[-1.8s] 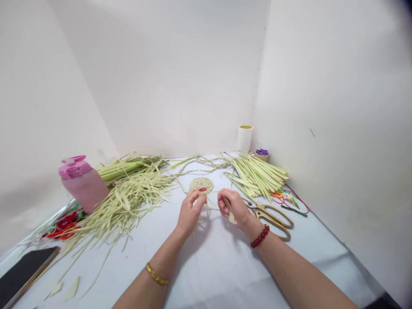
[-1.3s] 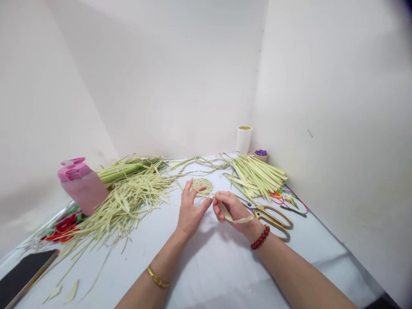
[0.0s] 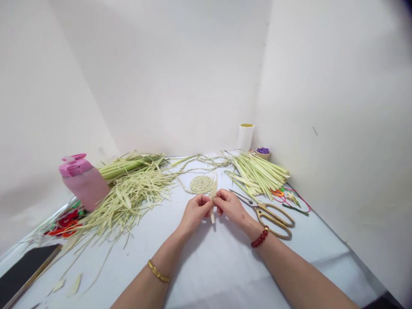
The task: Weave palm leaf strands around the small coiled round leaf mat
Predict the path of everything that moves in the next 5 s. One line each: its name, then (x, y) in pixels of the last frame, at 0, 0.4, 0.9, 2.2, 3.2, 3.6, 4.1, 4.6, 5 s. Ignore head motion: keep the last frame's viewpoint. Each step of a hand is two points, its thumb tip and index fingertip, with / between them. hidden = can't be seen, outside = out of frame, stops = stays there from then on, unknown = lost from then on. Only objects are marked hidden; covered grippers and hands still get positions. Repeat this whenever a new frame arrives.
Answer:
pale green palm leaf strip: (213, 197) (213, 199) (212, 199) (212, 197) (226, 205) (229, 207) (223, 202) (213, 196) (212, 197)
left hand: (215, 201)/(210, 205) (215, 201)/(210, 204) (215, 202)/(212, 206) (216, 202)/(210, 206) (226, 217)/(221, 218) (228, 223)/(222, 222) (225, 209)/(218, 211) (215, 198)/(210, 204) (216, 200)/(211, 205)
right hand: (212, 200)/(217, 203) (212, 198)/(216, 203) (213, 204)/(217, 206) (214, 203)/(215, 202) (231, 189)/(232, 187) (235, 187)/(234, 185) (230, 181)/(229, 186) (218, 192)/(222, 190) (216, 198)/(218, 204)

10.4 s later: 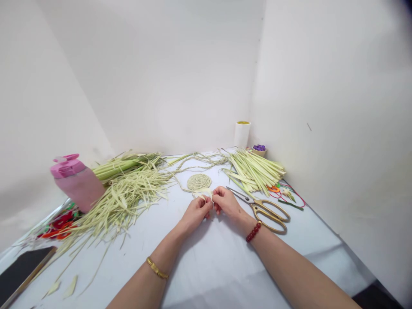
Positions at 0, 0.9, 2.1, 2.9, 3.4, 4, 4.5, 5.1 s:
pale green palm leaf strip: (209, 195) (211, 196) (206, 195) (200, 207) (205, 201) stops
left hand: (216, 202)/(212, 207) (212, 199)/(209, 202) (200, 188)/(201, 181) (201, 189)/(198, 197) (208, 195)/(204, 202) (209, 200)/(207, 205) (207, 202)/(205, 209) (207, 202)/(207, 212)
right hand: (215, 200)/(215, 197) (215, 200)/(215, 197) (212, 204)/(212, 201) (205, 214)/(208, 214) (209, 206)/(211, 209) (211, 204)/(213, 205) stops

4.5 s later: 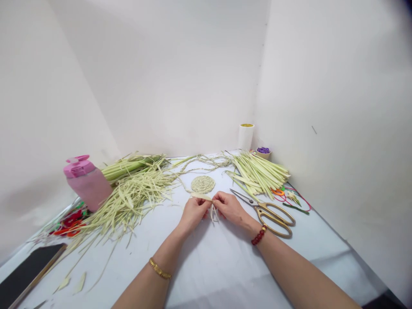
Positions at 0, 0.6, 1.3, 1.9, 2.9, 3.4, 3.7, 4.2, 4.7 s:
left hand: (211, 203)/(209, 210) (211, 203)/(211, 213) (216, 203)/(215, 206) (214, 202)/(211, 204) (211, 197)/(212, 202) (212, 199)/(210, 208) (214, 200)/(212, 206) (215, 202)/(212, 207) (204, 192)/(205, 192)

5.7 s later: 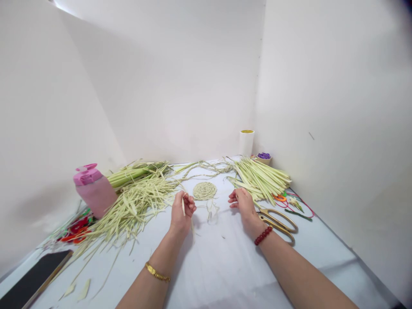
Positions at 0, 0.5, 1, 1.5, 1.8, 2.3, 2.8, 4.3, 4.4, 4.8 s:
pale green palm leaf strip: (212, 206) (231, 211) (223, 208) (203, 189) (211, 197) (215, 207) (219, 208) (215, 216) (214, 217) (216, 220)
left hand: (188, 191)/(189, 200) (216, 203)/(216, 205) (216, 197)/(217, 201) (208, 169)/(207, 174) (206, 177)/(210, 181) (212, 192)/(210, 198) (210, 194)/(211, 202) (209, 199)/(212, 200) (208, 199)/(210, 202) (208, 198)/(208, 202)
right hand: (236, 193)/(234, 195) (236, 187)/(236, 189) (230, 188)/(230, 190) (212, 179)/(210, 179) (211, 181)/(214, 188) (213, 189)/(215, 195) (219, 184)/(222, 189) (217, 195)/(208, 203) (214, 199)/(209, 204) (214, 202)/(214, 205)

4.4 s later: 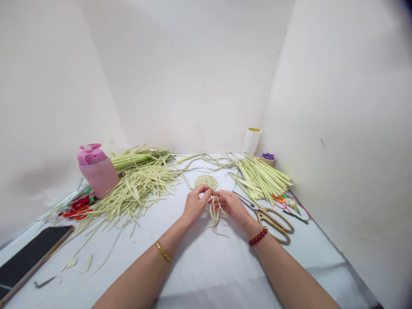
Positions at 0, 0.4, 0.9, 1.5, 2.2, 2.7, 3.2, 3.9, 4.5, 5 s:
pale green palm leaf strip: (216, 209) (218, 213) (217, 213) (220, 212) (220, 213) (221, 214) (222, 213) (224, 212) (224, 211) (223, 207)
left hand: (212, 191)/(213, 195) (212, 191)/(211, 195) (212, 192)/(211, 196) (216, 196)/(214, 199) (217, 198)/(215, 199) unknown
right hand: (218, 192)/(212, 197) (218, 195)/(217, 198) (217, 197)/(218, 202) (220, 197)/(222, 203) (218, 198)/(222, 203) (217, 200)/(220, 203) (218, 197)/(220, 201) (222, 193)/(218, 197) (220, 203)/(217, 199) (221, 201)/(220, 200)

